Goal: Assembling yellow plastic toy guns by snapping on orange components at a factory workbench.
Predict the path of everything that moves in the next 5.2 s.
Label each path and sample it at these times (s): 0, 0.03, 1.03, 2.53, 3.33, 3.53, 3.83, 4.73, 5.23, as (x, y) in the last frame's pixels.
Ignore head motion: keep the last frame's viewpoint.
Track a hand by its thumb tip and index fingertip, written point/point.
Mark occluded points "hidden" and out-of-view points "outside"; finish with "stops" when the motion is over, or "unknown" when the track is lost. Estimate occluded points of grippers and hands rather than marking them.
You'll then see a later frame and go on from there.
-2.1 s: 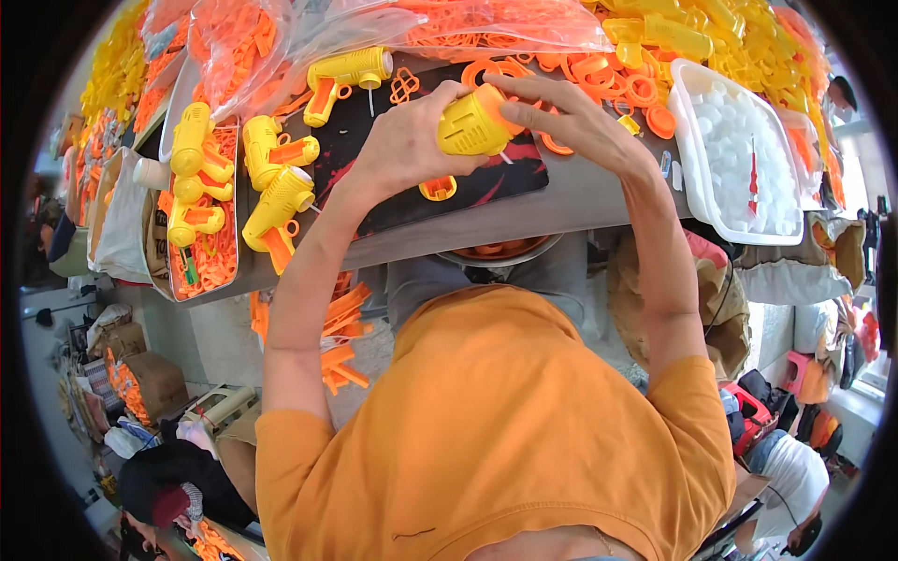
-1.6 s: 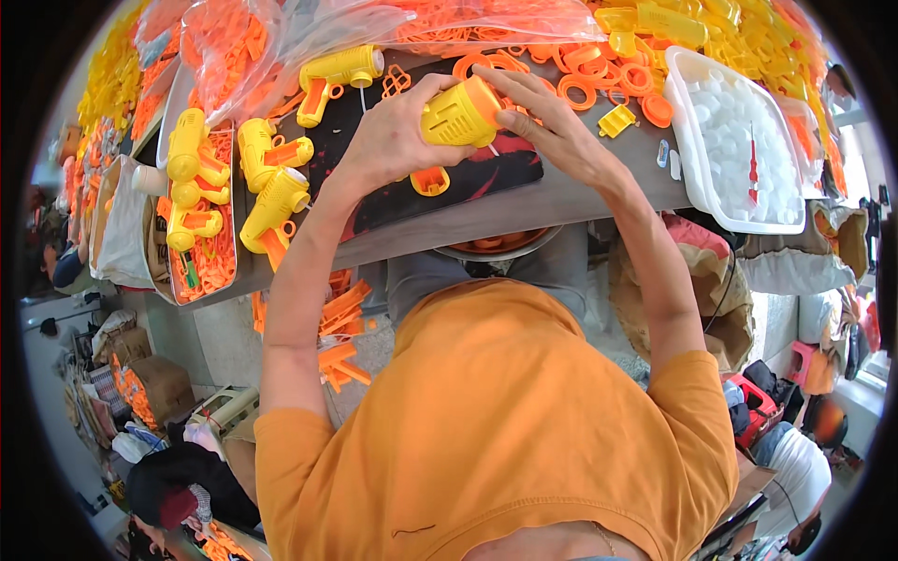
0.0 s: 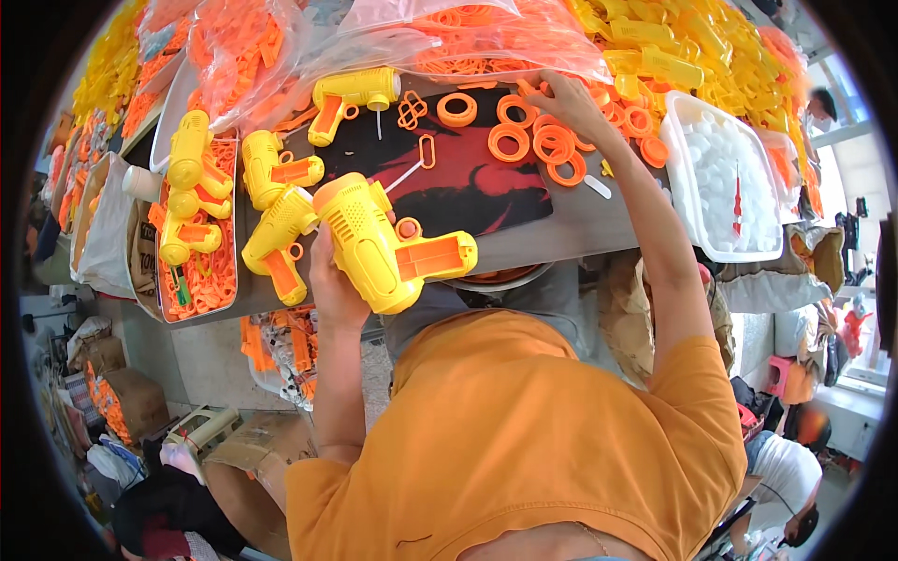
yellow toy gun: (379, 250) (381, 247) (448, 149) (446, 172) (453, 187) (457, 194) (478, 197) (494, 221) (446, 216)
orange round end cap: hidden hidden hidden hidden hidden (599, 29) (500, 181) (465, 193) (446, 200)
left hand: (318, 223)/(368, 192) (319, 221)/(369, 191) (491, 175)/(406, 93) (457, 197)/(418, 146) (470, 215)/(427, 164) (476, 221)/(441, 165) (503, 219)/(476, 160) (509, 240)/(500, 183) (462, 237)/(423, 181)
right hand: (529, 100)/(535, 87) (529, 99)/(535, 86) (467, 202)/(471, 195) (595, 59)/(587, 41) (597, 48)/(597, 49) (620, 34)/(605, 29) (506, 147)/(486, 145) (485, 176)/(474, 181) (550, 86)/(562, 89)

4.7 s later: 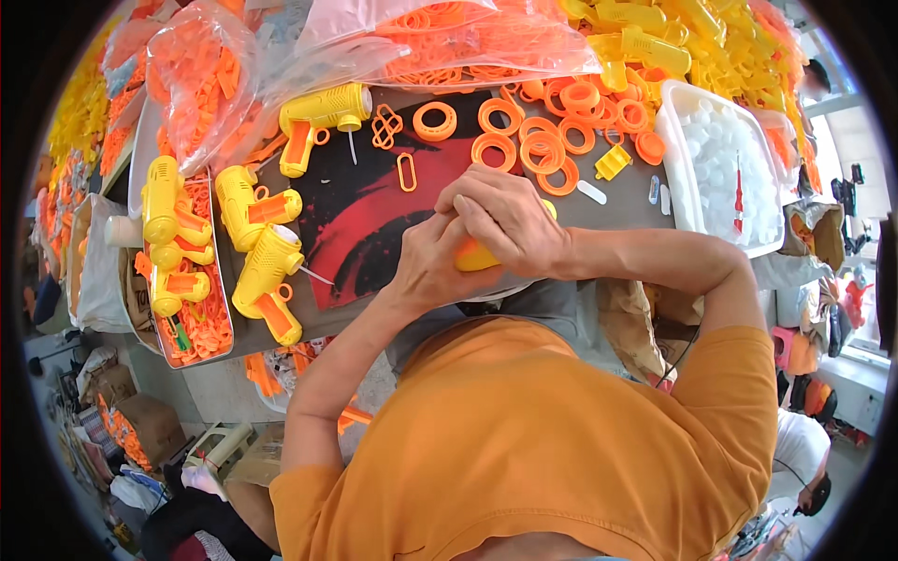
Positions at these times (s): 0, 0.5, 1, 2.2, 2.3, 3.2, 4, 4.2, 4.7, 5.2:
yellow toy gun: (480, 250) (429, 248) (418, 235) (456, 237) (455, 239) (354, 256) (380, 246) (410, 222) (445, 224) (455, 213)
orange nozzle ring: hidden hidden hidden (448, 317) (447, 324) hidden (340, 191) (405, 179) (427, 165) (440, 169)
orange round end cap: (446, 223) (427, 232) (409, 218) (442, 199) (441, 208) (382, 295) (399, 304) hidden hidden hidden
small orange collar ring: hidden hidden hidden hidden hidden hidden (463, 156) (481, 175) (480, 192) (480, 208)
left hand: (498, 262)/(482, 207) (449, 267)/(400, 216) (435, 253)/(376, 201) (470, 242)/(422, 181) (472, 248)/(422, 185) (329, 237)/(329, 212) (392, 232)/(345, 183) (443, 224)/(385, 162) (450, 213)/(424, 160) (485, 202)/(413, 144)
right hand: (465, 208)/(454, 211) (530, 82)/(543, 83) (515, 90)/(510, 83) (494, 144)/(443, 165) (486, 152)/(446, 179) (405, 131)/(414, 126) (463, 166)/(465, 150) (480, 190)/(482, 158) (488, 181)/(486, 178) (480, 201)/(472, 167)

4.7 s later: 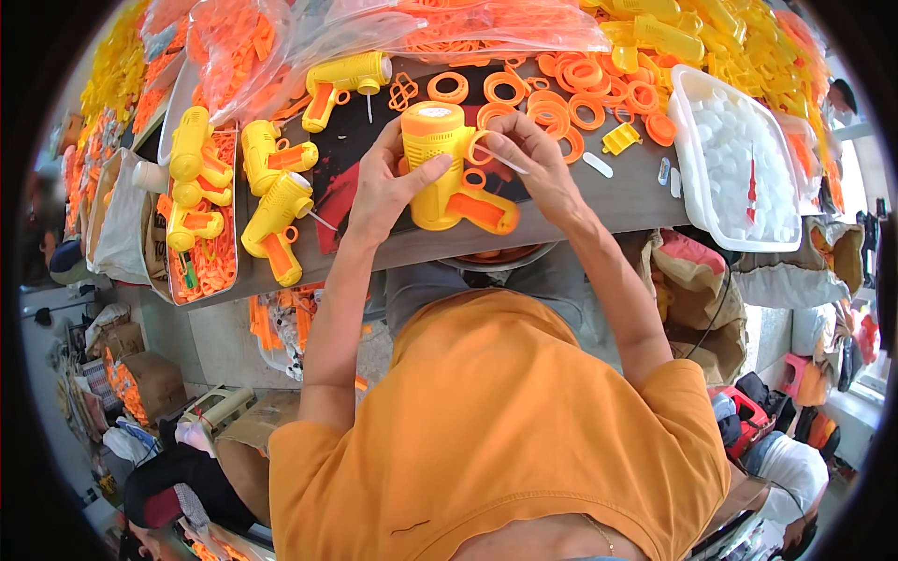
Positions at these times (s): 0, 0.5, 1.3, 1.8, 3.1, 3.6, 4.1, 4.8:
yellow toy gun: (445, 174) (455, 163) (440, 168) (434, 171) (437, 175) (440, 178) (450, 163) (488, 166)
orange nozzle ring: (432, 118) (443, 122) (503, 157) hidden hidden hidden (501, 144) (547, 135)
small orange collar ring: (481, 147) (482, 165) (482, 190) (478, 190) hidden hidden (490, 177) (510, 174)
orange oval loop: hidden hidden (416, 125) (413, 120) hidden hidden (439, 156) hidden
oblong sticker label: (598, 164) (598, 164) (598, 164) (598, 164) (598, 164) (598, 164) (594, 178) (514, 146)
left hand: (449, 161)/(431, 116) (483, 153)/(422, 101) (422, 125)/(399, 124) (413, 123)/(404, 119) (428, 162)/(426, 140) (428, 162)/(427, 144) (417, 157)/(414, 140) (518, 160)/(507, 118)
right hand: (489, 136)/(489, 136) (478, 152)/(476, 124) (478, 162)/(485, 133) (478, 162)/(473, 136) (444, 152)/(446, 147) (442, 154)/(446, 150) (601, 224)/(611, 194) (530, 164)/(521, 158)

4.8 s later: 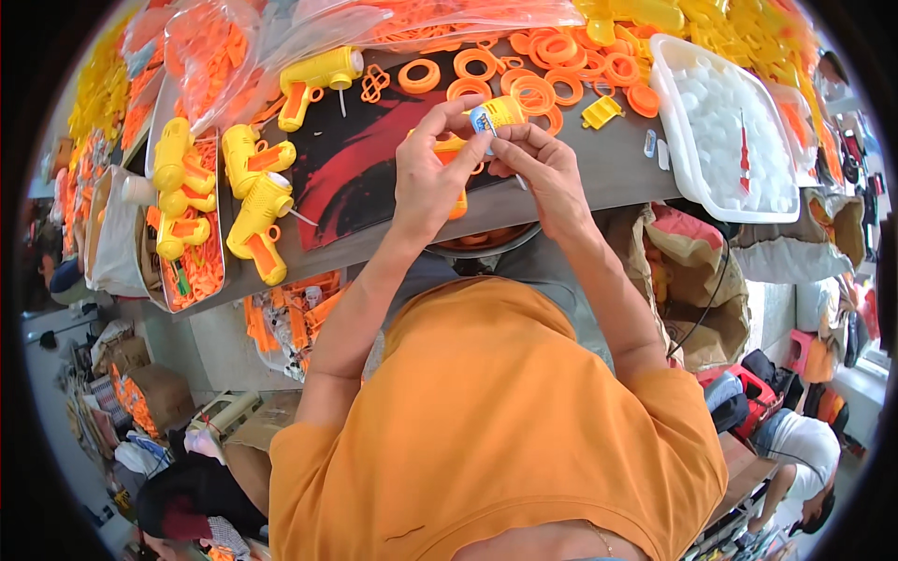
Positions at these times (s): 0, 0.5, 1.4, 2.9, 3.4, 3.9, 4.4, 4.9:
yellow toy gun: (457, 146) (457, 146) (458, 146) (453, 147) (452, 148) (454, 147) (447, 145) (351, 169)
small orange collar ring: (482, 156) (499, 151) (506, 151) (505, 153) (504, 154) (506, 155) hidden hidden
oblong sticker label: (483, 126) (470, 124) (462, 131) (450, 137) (449, 138) (450, 140) (446, 135) hidden
left hand: (487, 140)/(472, 98) (457, 129)/(466, 85) (442, 148)/(441, 131) (438, 163)/(448, 138) (438, 162)/(446, 137) (438, 165)/(446, 140) (433, 159)/(443, 137) (364, 193)/(322, 140)
right hand: (500, 142)/(492, 138) (491, 114)/(495, 101) (485, 122)/(495, 115) (465, 119)/(465, 112) (462, 125)/(473, 122) (460, 130)/(461, 115) (466, 147)/(454, 106) (389, 102)/(388, 101)

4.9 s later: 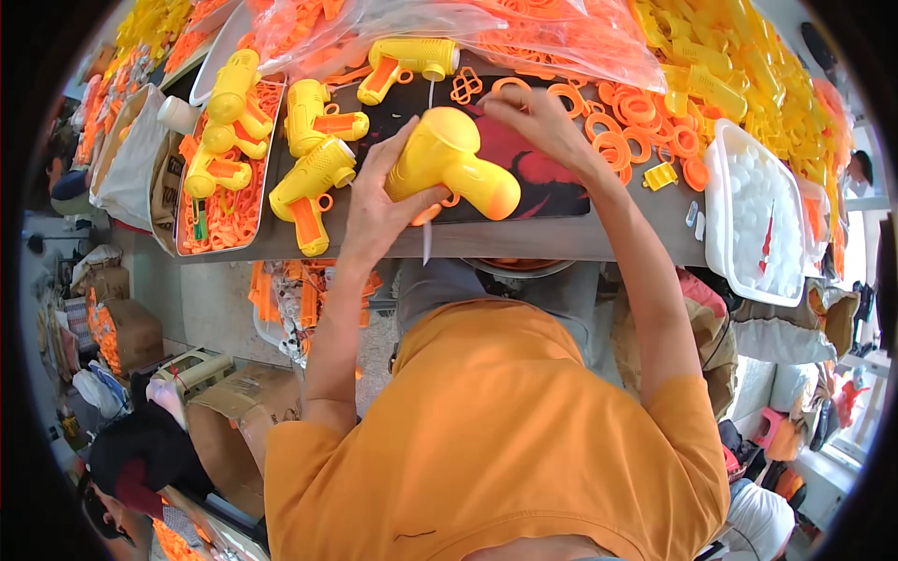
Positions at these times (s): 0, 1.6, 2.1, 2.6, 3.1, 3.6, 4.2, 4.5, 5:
yellow toy gun: (441, 161) (496, 168) (493, 163) (513, 165) (500, 160) (511, 163) stops
orange round end cap: (452, 129) hidden (517, 150) (535, 152) (536, 150) (537, 148) hidden hidden hidden
small orange collar ring: hidden hidden (449, 197) (475, 196) hidden hidden hidden hidden hidden
orange oval loop: (466, 86) hidden (486, 151) (509, 152) stops
oblong sticker label: (692, 213) (692, 213) (692, 213) (651, 241) (593, 199) (563, 160) (546, 150) (561, 145) (550, 147)
left hand: (447, 189)/(419, 122) (498, 168)/(490, 129) (476, 152)/(476, 136) (495, 146)/(493, 118) (590, 198)/(592, 173) (498, 153)/(494, 129) (502, 163)/(496, 147) stops
right hand: (490, 110)/(483, 107) (508, 141)/(515, 135) (625, 197)/(634, 186) (645, 269)/(654, 259) (615, 222)/(622, 216) (587, 167)/(587, 173) (563, 144)/(568, 154) (579, 142)/(584, 149) (567, 143)/(571, 148)

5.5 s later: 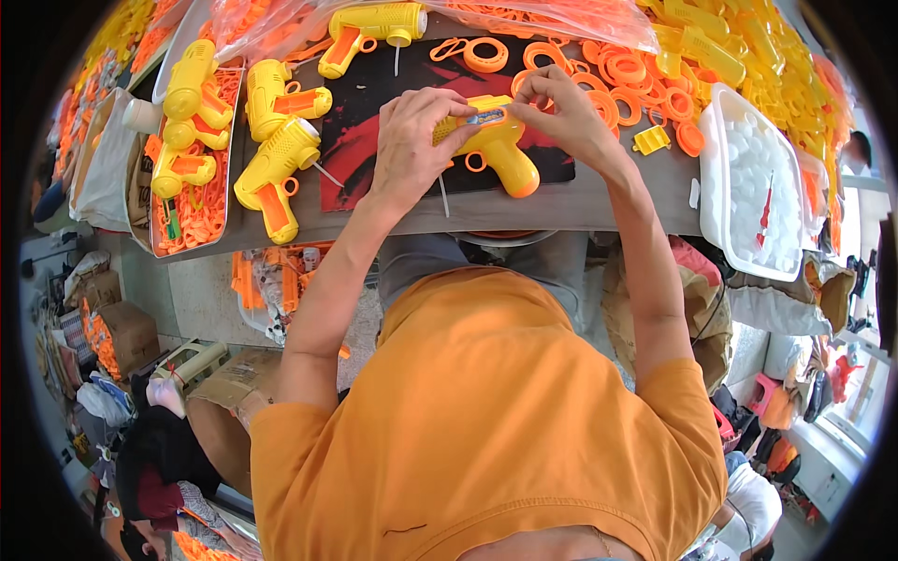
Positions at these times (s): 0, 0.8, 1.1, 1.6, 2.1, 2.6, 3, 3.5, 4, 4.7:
yellow toy gun: (484, 132) (483, 133) (484, 131) (477, 143) (690, 301) hidden hidden hidden hidden hidden
oblong sticker label: (487, 118) (471, 120) (480, 121) (483, 143) hidden hidden hidden hidden hidden hidden
yellow toy gun: (274, 173) (274, 173) (274, 173) (274, 173) (274, 173) (274, 173) (288, 180) (271, 211) (361, 108) (500, 78)
orange nozzle ring: (532, 87) (532, 87) (532, 87) (532, 87) (532, 87) (532, 87) (532, 87) (506, 121) (524, 122) (539, 60)
left hand: (472, 129)/(467, 112) (473, 132)/(469, 112) (469, 134)/(467, 114) (474, 156)/(473, 98) (581, 272)/(615, 200) (437, 169)/(438, 140) (293, 180)/(263, 153) (260, 199)/(260, 177) (391, 138)/(355, 73) (524, 116)/(510, 50)
right hand: (510, 109)/(526, 111) (511, 131)/(485, 109) (502, 105)/(495, 95) (496, 149)/(492, 101) (688, 320)/(709, 284) (661, 306)/(663, 308) (600, 229)/(596, 219) (524, 111)/(517, 109) (523, 133)/(517, 93) (549, 72)/(531, 31)

